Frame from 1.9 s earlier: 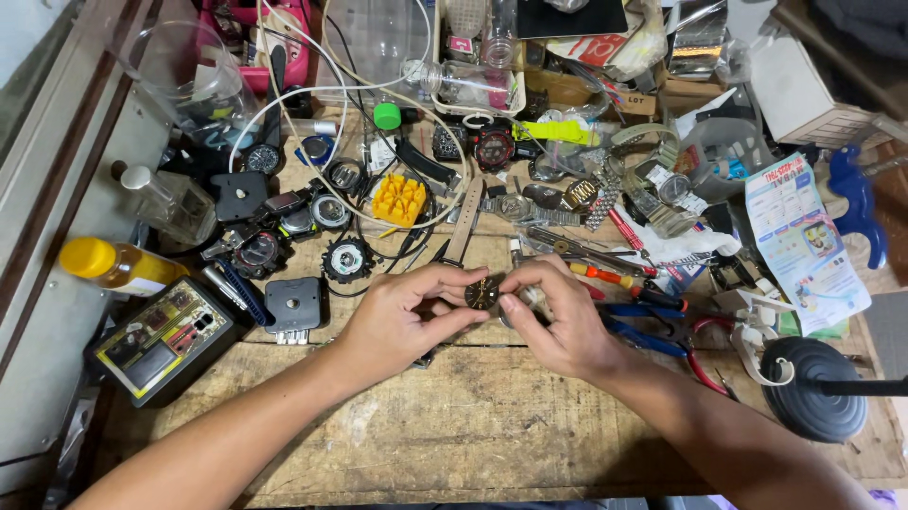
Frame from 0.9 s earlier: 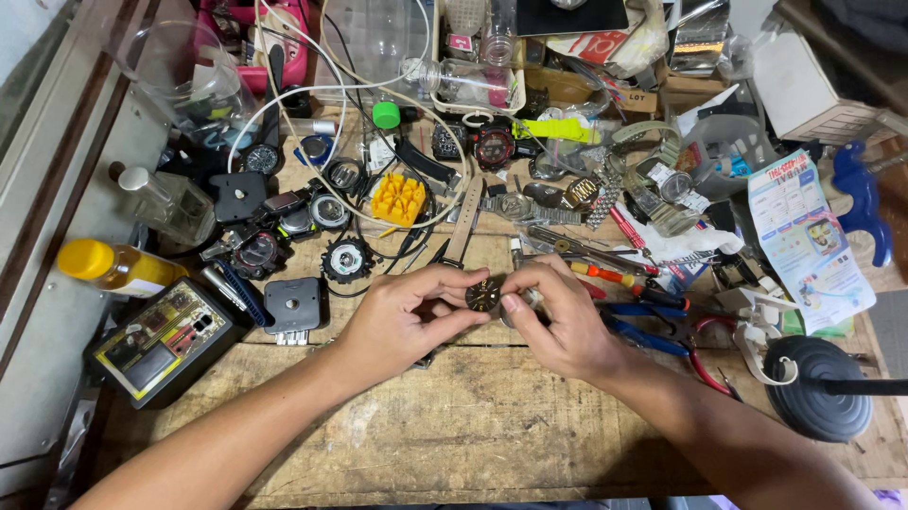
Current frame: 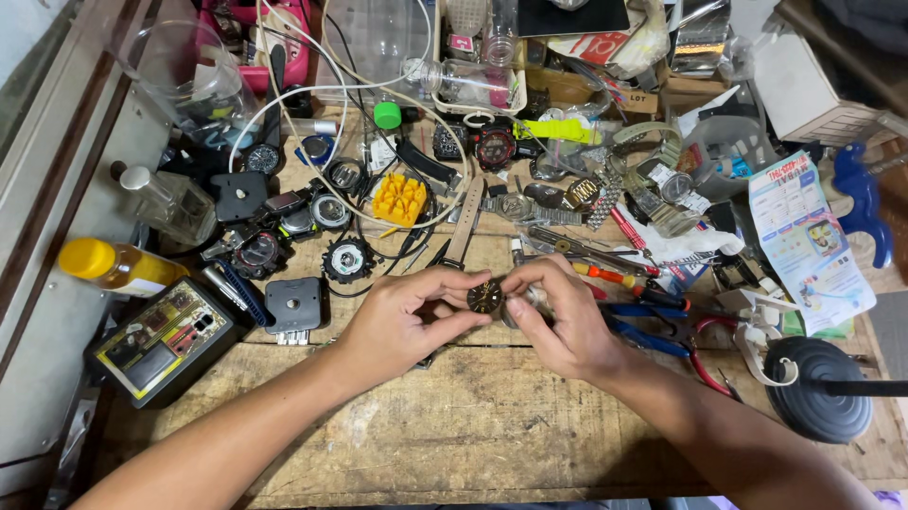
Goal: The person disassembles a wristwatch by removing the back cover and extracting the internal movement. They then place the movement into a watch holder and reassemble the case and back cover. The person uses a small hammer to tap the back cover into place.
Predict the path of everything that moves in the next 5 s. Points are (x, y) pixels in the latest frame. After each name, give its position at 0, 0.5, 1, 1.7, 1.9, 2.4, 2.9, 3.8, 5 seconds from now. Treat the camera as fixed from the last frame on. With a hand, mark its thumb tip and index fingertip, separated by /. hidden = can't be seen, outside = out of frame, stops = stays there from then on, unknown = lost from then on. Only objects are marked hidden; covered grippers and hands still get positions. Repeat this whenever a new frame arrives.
right hand: (515, 299)/(507, 289) (510, 295)/(503, 309) (513, 303)/(510, 294) (515, 298)/(507, 304) (515, 298)/(506, 303) (512, 295)/(505, 312) (513, 300)/(506, 299) (513, 300)/(507, 295) (512, 295)/(505, 310)

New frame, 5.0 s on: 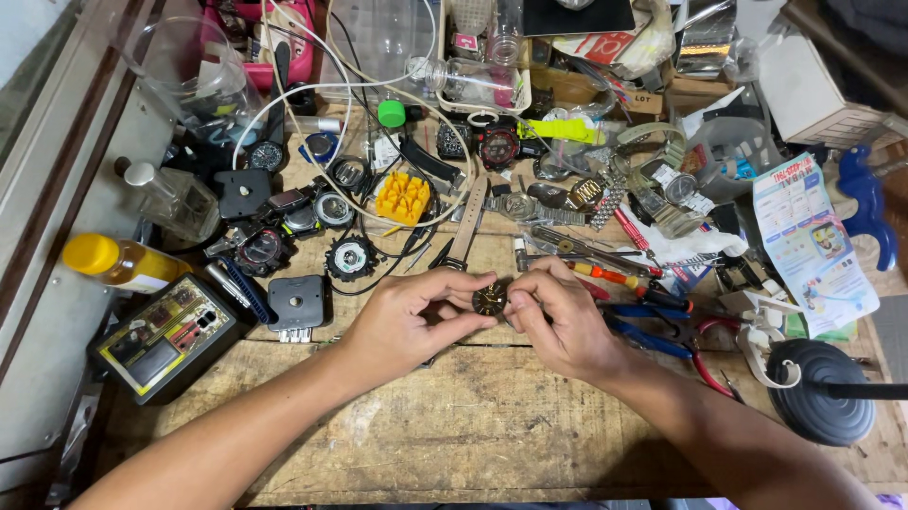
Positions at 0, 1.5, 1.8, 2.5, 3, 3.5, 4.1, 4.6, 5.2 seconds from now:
right hand: (515, 295)/(508, 309) (514, 297)/(508, 315) (516, 297)/(509, 317) (517, 300)/(511, 301) (516, 306)/(510, 296) (519, 300)/(511, 308) (517, 301)/(511, 314) (518, 299)/(510, 312) (524, 302)/(515, 290)

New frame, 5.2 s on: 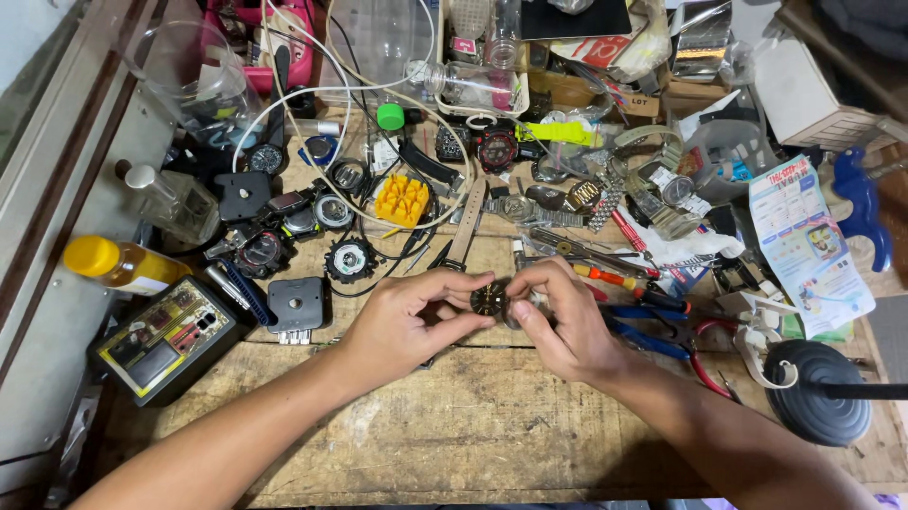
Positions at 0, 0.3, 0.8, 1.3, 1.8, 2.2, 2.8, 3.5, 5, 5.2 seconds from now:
watch movement with black and gold dial: (490, 299) (488, 298) (484, 300) (486, 301) (486, 293) (483, 298) (519, 279) (511, 282) (479, 304) (478, 305)
small white plastic movement holder: hidden hidden hidden hidden hidden hidden (521, 300) (487, 298) hidden hidden
left hand: (478, 319)/(486, 287) (477, 319)/(485, 287) (476, 322)/(483, 287) (479, 327)/(487, 286) (484, 301)/(487, 314) (476, 303)/(472, 332) (442, 265)/(444, 262) (473, 319)/(474, 314) (406, 276)/(402, 261) (405, 268)/(408, 268)
right hand: (522, 302)/(514, 291) (515, 305)/(513, 289) (513, 304)/(510, 297) (512, 304)/(511, 302) (500, 303)/(500, 284) (502, 302)/(501, 291) (541, 276)/(536, 275) (531, 281)/(531, 278) (508, 295)/(504, 287) (510, 298)/(502, 286)

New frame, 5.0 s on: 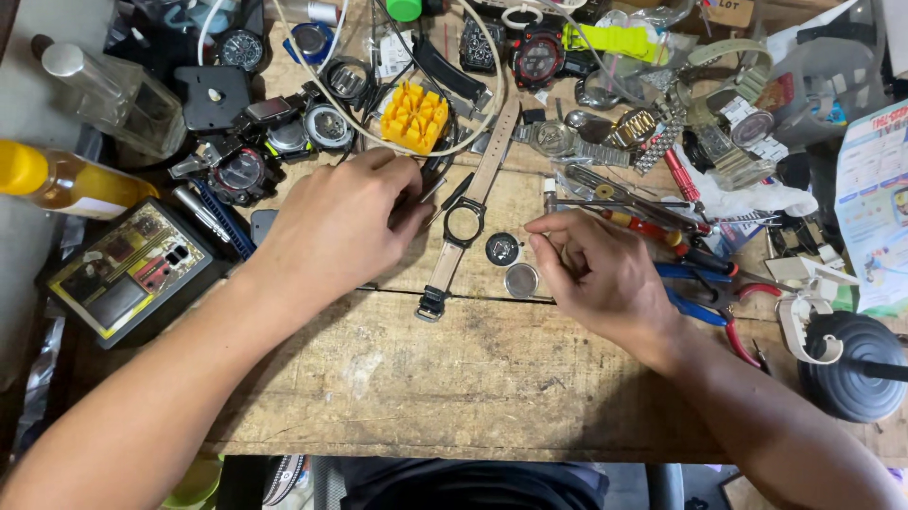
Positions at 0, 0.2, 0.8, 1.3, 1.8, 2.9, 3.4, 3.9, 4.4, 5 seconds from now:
thin white-handled pin tool: (430, 191) (432, 192) (438, 186) (477, 195) (507, 214) (492, 215) (499, 219) (504, 218) hidden hidden
left hand: (418, 211)/(414, 191) (418, 200)/(421, 200) (409, 207)/(406, 199) (459, 219)/(483, 175) (484, 232)/(502, 205) (498, 218)/(501, 211) (498, 220)/(507, 212) (502, 220)/(509, 212) (505, 214)/(516, 213) (512, 225)/(518, 221)
right hand: (538, 241)/(534, 231) (540, 245)/(532, 229) (527, 257)/(530, 243) (529, 255)/(533, 240) (539, 245)/(536, 228) (526, 250)/(535, 241) stops

